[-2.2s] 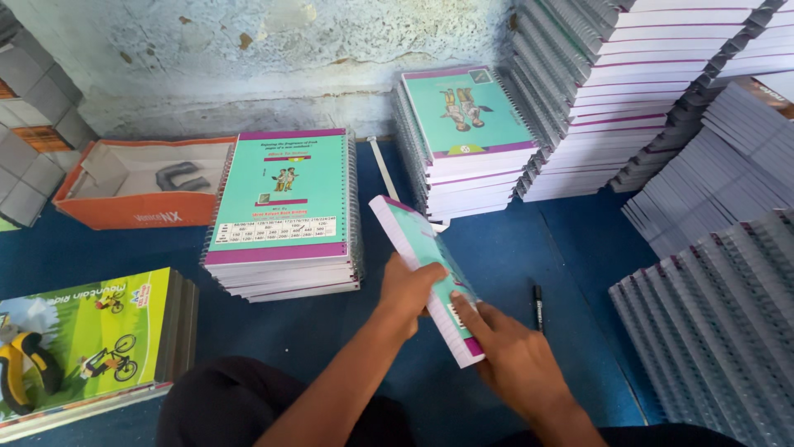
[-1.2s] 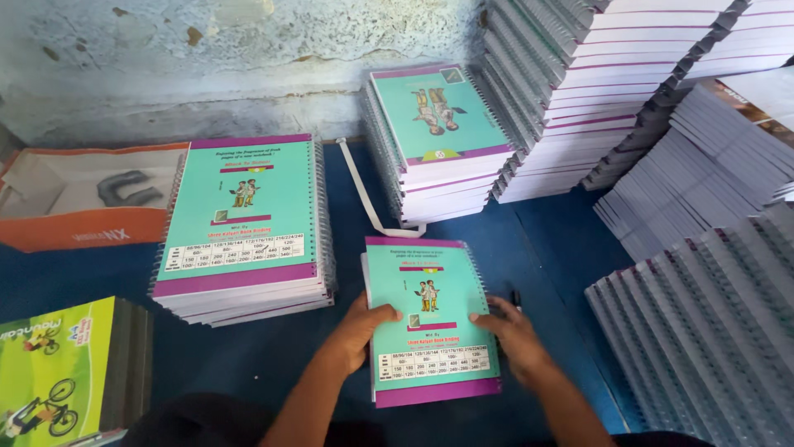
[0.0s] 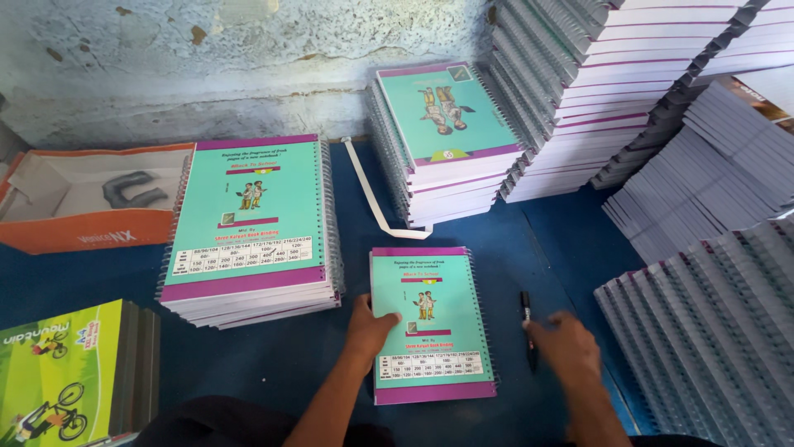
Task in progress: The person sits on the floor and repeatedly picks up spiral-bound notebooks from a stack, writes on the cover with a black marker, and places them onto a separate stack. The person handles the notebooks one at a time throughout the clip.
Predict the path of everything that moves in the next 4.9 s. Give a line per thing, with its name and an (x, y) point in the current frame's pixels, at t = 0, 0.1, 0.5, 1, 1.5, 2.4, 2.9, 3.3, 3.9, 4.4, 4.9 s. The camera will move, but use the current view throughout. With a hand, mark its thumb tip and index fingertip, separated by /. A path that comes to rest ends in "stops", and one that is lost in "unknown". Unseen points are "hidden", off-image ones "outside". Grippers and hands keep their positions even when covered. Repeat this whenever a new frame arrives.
black marker: (528, 330) (528, 330) (525, 329) (523, 313) (499, 361) (490, 366) (491, 365) (491, 364) (526, 337) (531, 321) (525, 332)
right hand: (525, 325)/(555, 321) (527, 333)/(554, 337) (522, 336)/(534, 345) (514, 313)/(509, 312) (488, 346)/(472, 343) (466, 366)/(461, 359) (467, 365)/(462, 357) (466, 364)/(460, 358) (497, 334)/(494, 327) (518, 331)/(529, 348) (514, 342)/(535, 361)

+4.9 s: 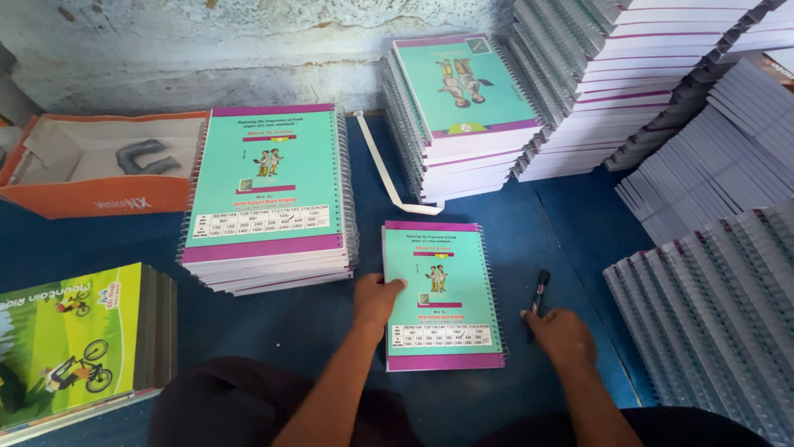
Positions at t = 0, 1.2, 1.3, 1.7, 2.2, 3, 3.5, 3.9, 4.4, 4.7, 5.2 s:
teal and purple spiral notebook: (440, 294) (500, 271) (524, 273) (512, 296) (518, 301) (463, 172) (307, 136) (251, 152) (250, 167) stops
left hand: (405, 281)/(398, 280) (482, 279)/(503, 246) (499, 273)/(522, 251) (495, 301)/(507, 263) (498, 259)/(518, 235) (373, 198)/(373, 181) (235, 130)/(232, 117) (194, 150)/(190, 144) (199, 164)/(195, 157) (200, 167)/(190, 163) (204, 170)/(181, 171)
right hand: (523, 316)/(543, 335) (568, 286)/(592, 265) (584, 284)/(609, 259) (520, 313)/(530, 271) (525, 304)/(531, 265) (512, 186)/(506, 158) (370, 143)/(367, 134) (314, 156)/(318, 147) (308, 170)/(315, 158) (306, 175)/(318, 157) (305, 181)/(313, 163)

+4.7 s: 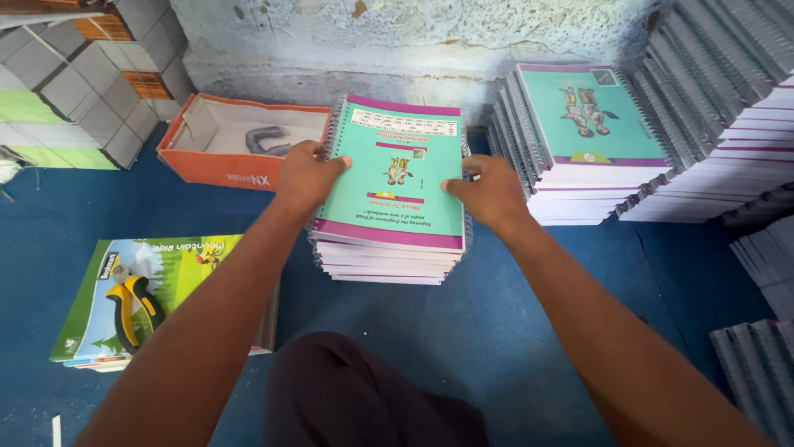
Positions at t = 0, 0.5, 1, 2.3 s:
left hand: (347, 162)/(335, 156) (347, 164)/(325, 162) (347, 163)/(318, 143) (530, 315)/(523, 310)
right hand: (444, 185)/(454, 168) (443, 190)/(448, 174) (446, 182)/(459, 170) (627, 347)/(636, 369)

